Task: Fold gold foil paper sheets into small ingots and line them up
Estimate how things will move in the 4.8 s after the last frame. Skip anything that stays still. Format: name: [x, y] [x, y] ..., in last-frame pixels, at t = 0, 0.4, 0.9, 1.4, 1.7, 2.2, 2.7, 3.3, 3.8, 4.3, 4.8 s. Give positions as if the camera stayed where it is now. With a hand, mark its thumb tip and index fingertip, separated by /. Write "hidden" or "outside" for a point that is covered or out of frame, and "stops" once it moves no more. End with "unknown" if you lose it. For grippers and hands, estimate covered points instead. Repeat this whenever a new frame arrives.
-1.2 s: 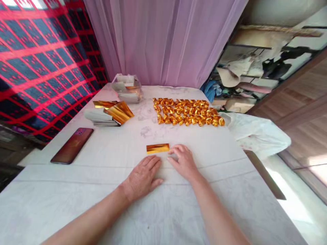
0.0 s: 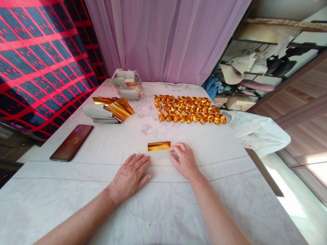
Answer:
left hand: [150, 175]/[150, 163] [150, 171]/[151, 161] [157, 171]/[157, 159] [156, 170]/[158, 159] [156, 170]/[157, 159] [162, 175]/[164, 158] [159, 173]/[157, 161] [156, 172]/[154, 163] [157, 172]/[159, 159] [151, 168]/[152, 161] [149, 160]/[149, 148]

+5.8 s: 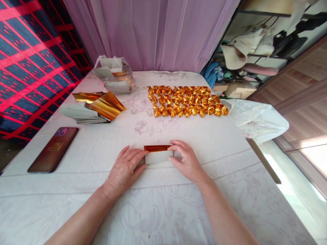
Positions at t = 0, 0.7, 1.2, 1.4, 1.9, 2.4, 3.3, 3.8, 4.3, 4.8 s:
gold foil paper sheet with white back: [158, 154] [159, 154] [161, 153] [162, 153] [161, 155] [162, 149] [165, 140] [170, 141] [171, 148] [163, 154]
left hand: [144, 163]/[148, 153] [144, 162]/[147, 153] [146, 164]/[148, 153] [146, 164]/[148, 153] [146, 164]/[149, 153] [143, 160]/[151, 150] [171, 159]/[167, 147] [176, 156]/[171, 147] [161, 148]/[158, 151] [153, 151]/[149, 140]
right hand: [171, 156]/[168, 151] [173, 158]/[167, 153] [177, 152]/[173, 151] [178, 149]/[175, 143] [176, 152]/[172, 144] [177, 149]/[176, 140] [177, 147]/[179, 135] [174, 151]/[176, 137] [187, 144]/[187, 137] [174, 149]/[174, 151]

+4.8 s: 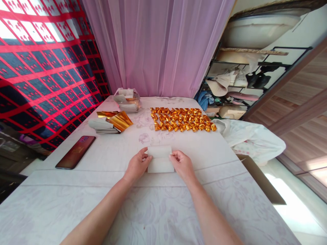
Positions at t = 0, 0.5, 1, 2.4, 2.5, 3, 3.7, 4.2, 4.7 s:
gold foil paper sheet with white back: [160, 159] [159, 155] [160, 154] [159, 156] [159, 156] [159, 156] [159, 156] [159, 156] [159, 153]
left hand: [152, 155]/[150, 148] [155, 163]/[158, 161] [159, 171]/[160, 161] [157, 165]/[158, 161] [157, 164]/[158, 161] [158, 165]/[158, 162] [158, 166]/[158, 162] [158, 167]/[158, 161] [154, 161]/[156, 161]
right hand: [170, 155]/[170, 158] [169, 155]/[169, 156] [171, 154]/[166, 153] [165, 171]/[163, 160] [164, 170]/[163, 160] [166, 162]/[164, 160] [175, 162]/[165, 159] [170, 163]/[165, 161] [170, 159]/[168, 160]

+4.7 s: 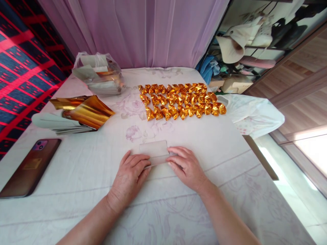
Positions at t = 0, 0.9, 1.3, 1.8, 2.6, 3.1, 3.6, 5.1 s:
left hand: [149, 167]/[151, 165] [159, 180]/[163, 169] [159, 181]/[161, 167] [159, 181]/[160, 167] [159, 180]/[160, 166] [159, 180]/[160, 166] [158, 180]/[159, 166] [159, 180]/[161, 162]
right hand: [170, 161]/[166, 162] [169, 156]/[169, 161] [168, 156]/[168, 159] [168, 155]/[168, 157] [169, 156]/[164, 154] stops

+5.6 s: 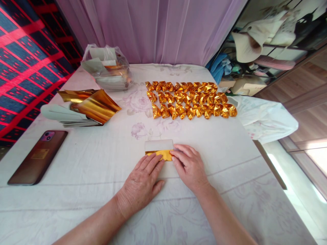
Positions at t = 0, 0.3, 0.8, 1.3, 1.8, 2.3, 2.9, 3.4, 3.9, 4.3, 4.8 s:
left hand: [163, 179]/[165, 162] [163, 179]/[166, 161] [163, 179]/[165, 162] [163, 179]/[166, 162] [162, 178]/[165, 162] [163, 177]/[166, 161] [163, 178]/[166, 161] [161, 179]/[163, 161] [154, 178]/[156, 162] [146, 179]/[149, 163] [145, 178]/[149, 166]
right hand: [175, 156]/[170, 152] [169, 156]/[170, 153] [174, 156]/[170, 153] [170, 156]/[170, 154] [176, 156]/[170, 154] [172, 155]/[166, 156] [170, 157]/[164, 158] stops

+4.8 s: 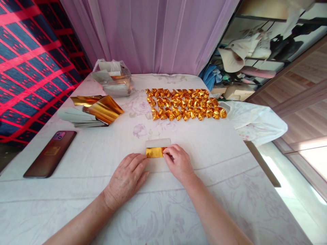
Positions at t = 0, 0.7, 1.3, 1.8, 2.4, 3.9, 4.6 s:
left hand: [146, 171]/[150, 161] [155, 172]/[157, 156] [154, 172]/[157, 157] [149, 166]/[156, 156] [152, 159]/[152, 156] [149, 158]/[151, 156] [149, 154]/[149, 157]
right hand: [166, 154]/[163, 155] [162, 153]/[163, 155] [177, 154]/[176, 155] [164, 160]/[157, 155] [163, 157]/[157, 153] [159, 155]/[157, 158] [158, 153]/[159, 157]

